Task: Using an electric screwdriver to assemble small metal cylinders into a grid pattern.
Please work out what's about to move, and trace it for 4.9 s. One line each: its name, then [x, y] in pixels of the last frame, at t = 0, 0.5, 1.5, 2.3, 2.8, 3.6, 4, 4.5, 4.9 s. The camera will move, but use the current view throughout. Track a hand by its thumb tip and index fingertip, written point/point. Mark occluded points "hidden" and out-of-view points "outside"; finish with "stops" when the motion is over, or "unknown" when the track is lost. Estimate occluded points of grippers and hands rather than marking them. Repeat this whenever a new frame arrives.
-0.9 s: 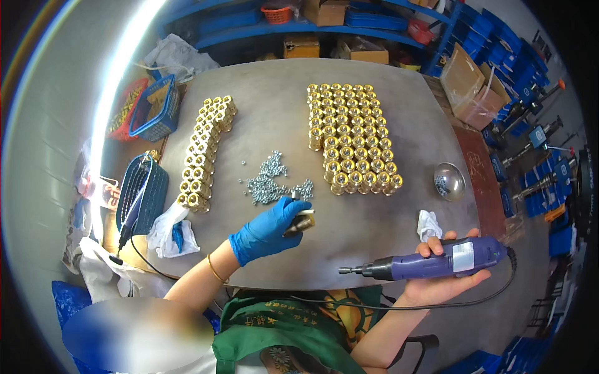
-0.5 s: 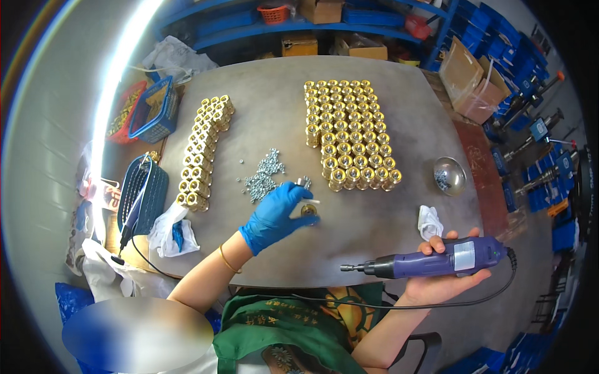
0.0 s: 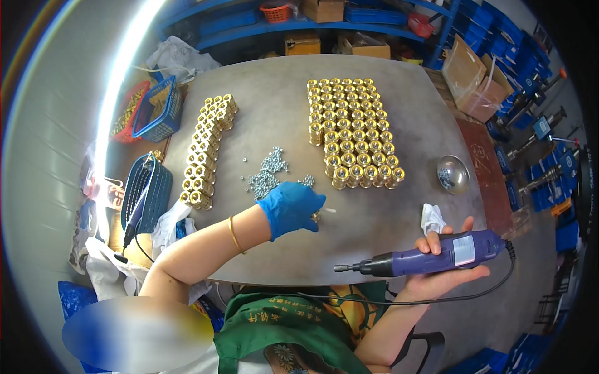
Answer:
purple electric screwdriver: [429, 259] [433, 265] [431, 257] [430, 241] [428, 239] [409, 227] [403, 226] [415, 232] [413, 232]
brass cylinder fitting: [315, 216] [322, 245] [325, 243] [314, 139] stops
small metal key tool with white handle: [326, 210] [292, 221] [289, 223] [319, 129] [286, 131] [312, 204] [323, 198] [313, 167] [310, 166]
left hand: [318, 222]/[316, 205] [310, 229]/[319, 240] [311, 228]/[319, 240] [318, 151]/[310, 103] [298, 140]/[300, 137] [319, 209]/[332, 211] [323, 208]/[338, 201] [307, 175]/[306, 170] [303, 172]/[305, 166]
right hand: [486, 269]/[472, 218] [500, 287]/[484, 245] [494, 278]/[477, 235] [484, 252]/[474, 216] [482, 248]/[470, 220] [467, 227]/[446, 202] [455, 223]/[434, 204] [465, 233]/[447, 213] [463, 230]/[445, 212]

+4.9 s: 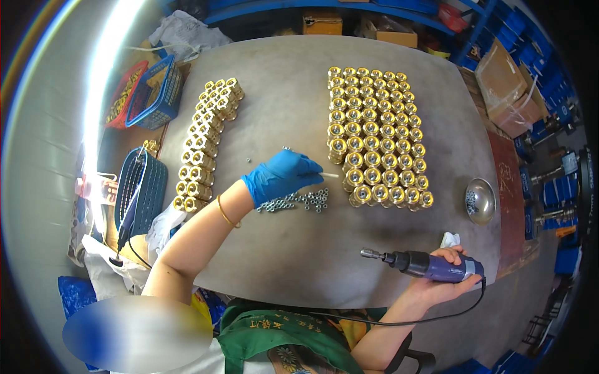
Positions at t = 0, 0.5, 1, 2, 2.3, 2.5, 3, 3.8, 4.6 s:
purple electric screwdriver: [430, 266] [425, 262] [424, 263] [419, 253] [417, 252] [417, 253] [419, 261] [428, 270] [443, 269]
brass cylinder fitting: hidden hidden hidden hidden [231, 108] [228, 105] [269, 164] [331, 253] [322, 167]
small metal key tool with white handle: [327, 175] [316, 159] [334, 168] [250, 103] [231, 89] [230, 93] [243, 141] [285, 226] [325, 154]
left hand: [318, 181]/[320, 173] [311, 170]/[311, 170] [325, 177]/[321, 175] [229, 94]/[221, 95] [233, 102]/[225, 92] [235, 113]/[230, 95] [263, 164]/[262, 154] [315, 239]/[321, 239] [328, 177]/[310, 113]
right hand: [480, 274]/[466, 250] [477, 269]/[460, 246] [477, 268]/[459, 245] [474, 252]/[455, 232] [473, 249]/[454, 232] [473, 250]/[456, 231] [481, 262]/[463, 237] [490, 279]/[475, 254] [494, 287]/[487, 259]

